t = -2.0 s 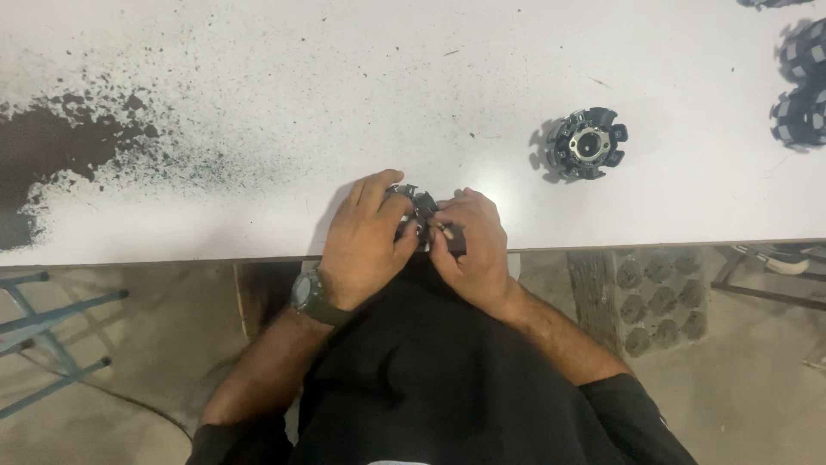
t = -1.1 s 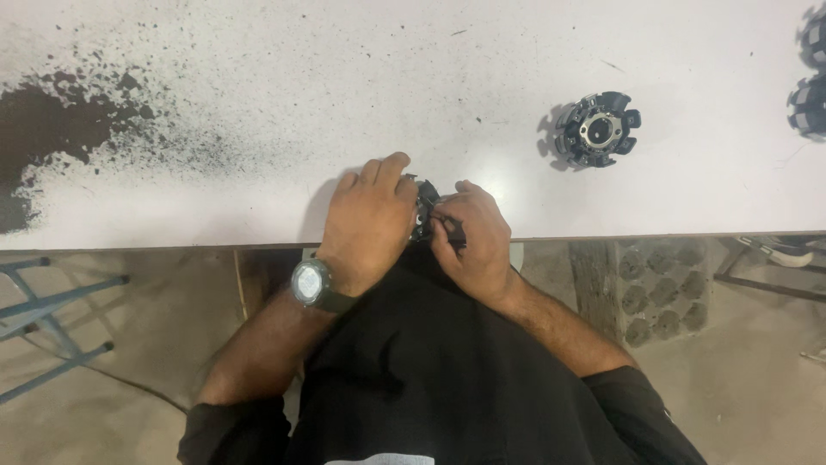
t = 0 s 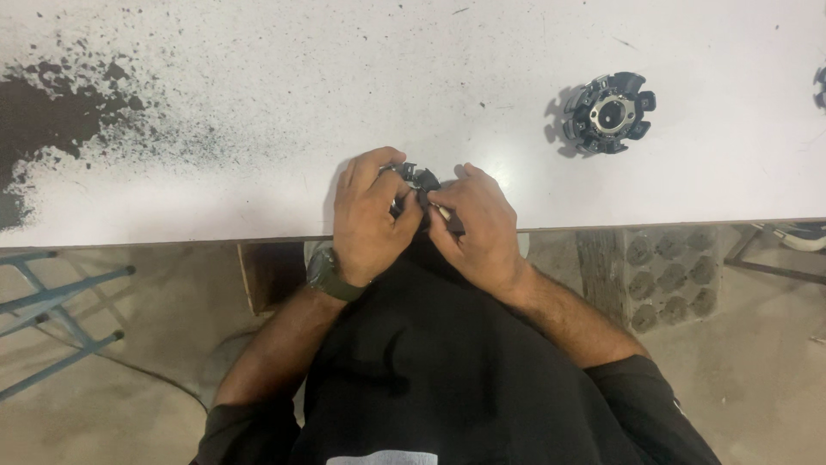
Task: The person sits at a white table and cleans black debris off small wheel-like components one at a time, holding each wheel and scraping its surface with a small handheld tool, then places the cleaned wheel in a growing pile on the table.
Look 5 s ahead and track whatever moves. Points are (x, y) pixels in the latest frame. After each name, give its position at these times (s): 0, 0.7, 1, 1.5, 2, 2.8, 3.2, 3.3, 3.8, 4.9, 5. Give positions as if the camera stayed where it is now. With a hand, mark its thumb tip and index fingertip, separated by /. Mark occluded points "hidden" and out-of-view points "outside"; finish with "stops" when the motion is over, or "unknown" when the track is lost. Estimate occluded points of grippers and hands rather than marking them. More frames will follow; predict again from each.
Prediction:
black stator wheel with metal hub: (412, 198) (404, 196) (408, 194) (409, 199) (413, 204) (415, 203) (415, 202) (418, 199) (619, 118) hidden hidden
small scraper blade with cream handle: (443, 212) (445, 208) (447, 200) (448, 200) (443, 217) (438, 216) (525, 214) (548, 213) (663, 210) (545, 125) (529, 128)
left hand: (410, 196)/(405, 193) (400, 193)/(389, 186) (405, 191)/(396, 172) (394, 187)/(397, 172) (400, 193)/(401, 177) (395, 200)/(391, 194) (396, 204)/(392, 193) (409, 212)/(397, 180) (608, 174)/(668, 79) outside outside
right hand: (432, 210)/(435, 195) (437, 204)/(438, 192) (438, 195)/(439, 185) (435, 196)/(438, 182) (430, 213)/(434, 201) (427, 212)/(429, 202) (425, 212)/(423, 203) (433, 211)/(436, 202) (653, 211)/(684, 209) (543, 137)/(549, 133) (529, 144)/(541, 130)

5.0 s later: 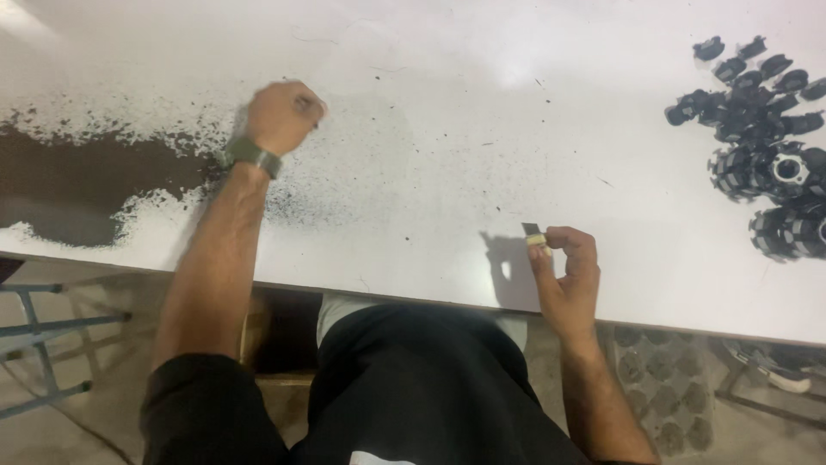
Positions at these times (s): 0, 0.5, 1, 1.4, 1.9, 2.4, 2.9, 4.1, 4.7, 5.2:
small scraper blade with cream handle: (534, 236) (466, 253) (465, 260) (474, 260) (458, 306) (456, 309) hidden (454, 265) (460, 289) (443, 294)
small black coil bobbin: (303, 105) (450, 272) (448, 276) (444, 277) (444, 276) (445, 277) (441, 275) stops
left hand: (339, 106)/(335, 106) (450, 259)/(454, 244) (430, 287)/(443, 269) (431, 292)/(430, 279) (431, 290)/(432, 283) (438, 286)/(435, 281) (428, 287)/(430, 283) (428, 289)/(429, 280) (422, 289)/(418, 284) (426, 293)/(421, 289)
right hand: (534, 248)/(544, 239) (443, 290)/(456, 261) (443, 293)/(459, 271) (448, 297)/(461, 275) (450, 303)/(454, 292) (446, 303)/(450, 294) (445, 305)/(448, 301) (436, 296)/(447, 273) (446, 303)/(452, 292) (442, 304)/(446, 297)

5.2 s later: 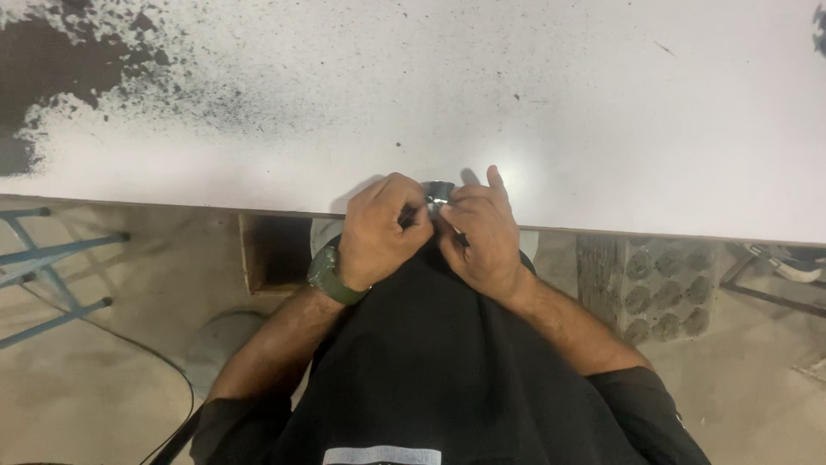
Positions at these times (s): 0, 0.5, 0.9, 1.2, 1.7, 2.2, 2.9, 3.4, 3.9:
small scraper blade with cream handle: (443, 207) (545, 141) (484, 162) (463, 174) (467, 205) (457, 228) (473, 206) (486, 191) (467, 175)
small black coil bobbin: (438, 194) (549, 120) stops
small black coil bobbin: hidden outside (397, 172) (444, 199) (445, 198) (444, 195) (441, 193) (440, 185) (444, 195)
left hand: (422, 208)/(416, 204) outside (399, 183)/(400, 156) (427, 219)/(439, 199) (427, 217)/(425, 207) (431, 211)/(430, 211) (429, 207)/(429, 203) (411, 189)/(412, 187) (433, 183)/(427, 186)
right hand: (442, 218)/(447, 211) (540, 149)/(548, 135) (468, 202)/(471, 180) (443, 218)/(452, 188) (454, 226)/(459, 211) (448, 225)/(454, 217) (448, 223)/(451, 223) (465, 213)/(465, 200) (437, 212)/(451, 186)

